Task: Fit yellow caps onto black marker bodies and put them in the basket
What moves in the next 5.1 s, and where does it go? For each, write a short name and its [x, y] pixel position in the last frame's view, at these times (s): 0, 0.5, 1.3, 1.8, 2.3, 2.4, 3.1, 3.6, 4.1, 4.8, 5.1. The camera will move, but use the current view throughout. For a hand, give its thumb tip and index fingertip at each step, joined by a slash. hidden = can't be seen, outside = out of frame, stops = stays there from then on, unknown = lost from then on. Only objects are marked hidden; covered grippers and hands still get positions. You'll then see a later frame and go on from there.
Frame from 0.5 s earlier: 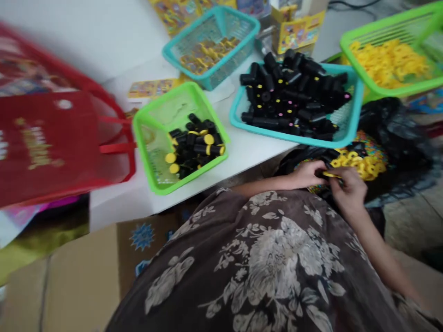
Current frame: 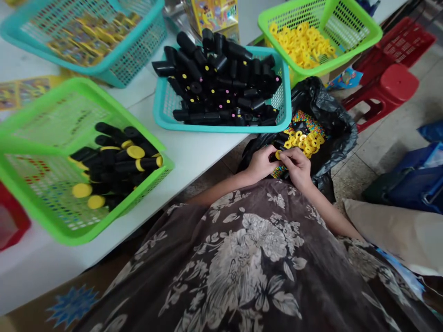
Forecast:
black marker body: [273, 157] [274, 158] [272, 158] [272, 158] [273, 163] [274, 164] [275, 159] [272, 167] [84, 150] [106, 173] [106, 173]
yellow cap: [279, 155] [282, 160] [280, 157] [279, 157] [281, 160] [281, 160] [281, 153] [278, 162] [110, 141] [106, 161] [106, 161]
left hand: [281, 160]/[276, 159] [279, 160]/[278, 159] [281, 161]/[273, 159] [278, 160]/[272, 159] [281, 152]/[275, 159] [285, 151]/[275, 161] [280, 148]/[274, 157] [284, 157]/[274, 164] [117, 139]/[94, 148] [262, 168]/[259, 169] [265, 165]/[264, 163]
right hand: [279, 154]/[279, 158] [279, 154]/[282, 156] [278, 150]/[281, 156] [277, 151]/[280, 155] [279, 152]/[282, 156] [280, 155]/[283, 157] [282, 158]/[281, 155] [276, 161]/[281, 159] [277, 153]/[281, 144] [275, 155]/[269, 149] [273, 152]/[269, 147]

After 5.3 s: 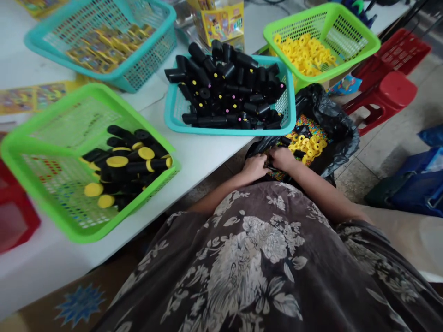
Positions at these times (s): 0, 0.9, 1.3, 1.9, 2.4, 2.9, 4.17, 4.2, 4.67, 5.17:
black marker body: [268, 160] [273, 160] [269, 162] [277, 162] [280, 160] [280, 160] [282, 165] [282, 165] [281, 164] [279, 162]
yellow cap: hidden hidden hidden [297, 153] [290, 159] [289, 159] [287, 159] [287, 159] [285, 158] [283, 156]
left hand: [268, 170]/[266, 164] [280, 165]/[275, 159] [277, 166]/[273, 160] [285, 168]/[281, 161] [291, 164]/[283, 161] [290, 163]/[285, 160] [289, 156]/[283, 160] [289, 155]/[283, 161] [288, 152]/[281, 161] [286, 148]/[279, 159]
right hand: [272, 160]/[269, 157] [301, 152]/[305, 148] [300, 163]/[302, 159] [296, 152]/[295, 152] [286, 157]/[283, 156] [287, 158]/[286, 158] [287, 155]/[289, 157] [287, 155]/[289, 157] [288, 157]/[289, 158] [291, 164]/[287, 157]

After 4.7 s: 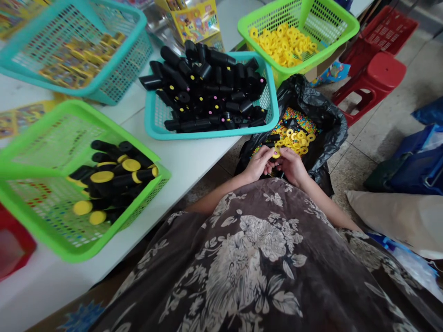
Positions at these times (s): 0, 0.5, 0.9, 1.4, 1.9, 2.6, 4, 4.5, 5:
black marker body: [272, 160] [268, 158] [269, 160] [269, 166] [96, 165] [128, 172] stops
yellow cap: [276, 153] [273, 152] [273, 153] [274, 160] [120, 155] [144, 164] stops
black marker body: hidden hidden hidden hidden hidden [235, 165] [262, 157] [265, 154] [266, 154]
yellow cap: hidden hidden hidden hidden hidden hidden [281, 146] [273, 151] [273, 150]
left hand: [277, 148]/[272, 157] [273, 144]/[269, 155] [273, 143]/[269, 156] [277, 154]/[269, 162] [120, 150]/[120, 156] [242, 165]/[239, 167] [275, 163]/[265, 157] [279, 158]/[270, 155] [274, 157]/[267, 157]
right hand: [276, 152]/[279, 153] [280, 159]/[276, 153] [281, 156]/[274, 151] [270, 159]/[275, 157] [268, 170]/[268, 166] [261, 161]/[263, 156] [275, 143]/[283, 139] [266, 156]/[272, 152] [270, 154]/[267, 152]

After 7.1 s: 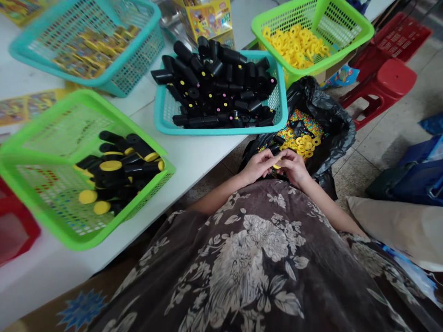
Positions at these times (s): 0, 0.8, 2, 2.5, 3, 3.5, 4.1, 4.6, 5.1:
black marker body: [272, 168] [109, 170] [122, 160] stops
yellow cap: [278, 164] [103, 163] stops
yellow cap: hidden hidden hidden hidden hidden hidden [294, 148] [278, 155] [279, 155]
left hand: [283, 157]/[271, 164] [121, 152]/[112, 167] [257, 162]/[261, 158] [263, 166]/[264, 164] [265, 162]/[269, 155] [270, 163]/[274, 158] [273, 166]/[270, 160] [283, 164]/[275, 161] [286, 165]/[275, 161]
right hand: [273, 163]/[278, 159] [273, 153]/[276, 145] [269, 164]/[269, 156] [273, 165]/[273, 160] [272, 161]/[274, 154] [297, 151]/[297, 150] [297, 153]/[296, 148] [276, 154]/[280, 155] [275, 150]/[281, 157]

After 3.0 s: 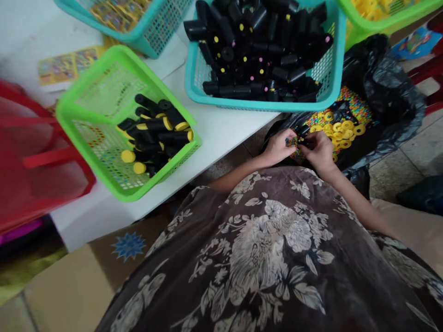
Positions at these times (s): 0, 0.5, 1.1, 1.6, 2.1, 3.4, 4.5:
black marker body: [291, 142] [298, 145] [294, 145] [301, 144] [302, 144] [308, 139] [312, 145]
yellow cap: hidden hidden [326, 135] [310, 141] [311, 141] [313, 133] [318, 139]
left hand: [291, 147]/[297, 140] [296, 149]/[302, 143] [298, 153]/[296, 146] [311, 152]/[303, 147] [316, 153]/[304, 147] [320, 135]/[306, 141] [322, 136]/[310, 141]
right hand: [299, 146]/[303, 139] [330, 139]/[329, 138] [329, 142]/[328, 136] [309, 139]/[311, 141] [307, 135]/[311, 143] [313, 130]/[314, 138] [315, 144]/[315, 132]

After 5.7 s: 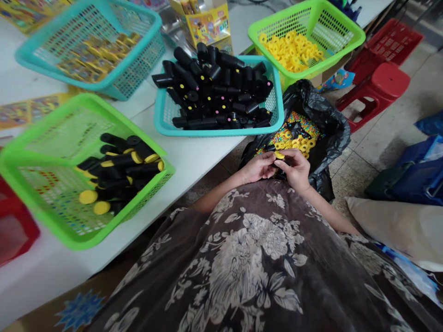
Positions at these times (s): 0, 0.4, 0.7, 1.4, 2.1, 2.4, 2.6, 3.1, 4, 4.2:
black marker body: [274, 163] [271, 167] [234, 159] [110, 175] [116, 184] stops
yellow cap: [279, 155] [275, 160] [246, 153] [114, 166] [115, 172] stops
black marker body: hidden hidden hidden hidden [268, 158] [271, 158] [267, 163] [268, 162] [279, 159] [278, 158]
yellow cap: hidden hidden hidden hidden hidden hidden hidden [295, 142] [286, 157] [285, 157]
left hand: [279, 156]/[274, 161] [278, 162]/[271, 164] [249, 161]/[240, 157] [136, 175]/[111, 178] [275, 164]/[274, 155] [277, 164]/[270, 162] [276, 167]/[266, 165] [277, 168]/[271, 161] [288, 164]/[282, 159] [289, 163]/[281, 159]
right hand: [274, 161]/[277, 156] [271, 167]/[272, 163] [280, 162]/[275, 161] [272, 166]/[270, 161] [269, 162]/[273, 156] [279, 160]/[279, 155] [289, 151]/[292, 147] [290, 146]/[289, 145] [285, 153]/[284, 153] [283, 153]/[285, 154]

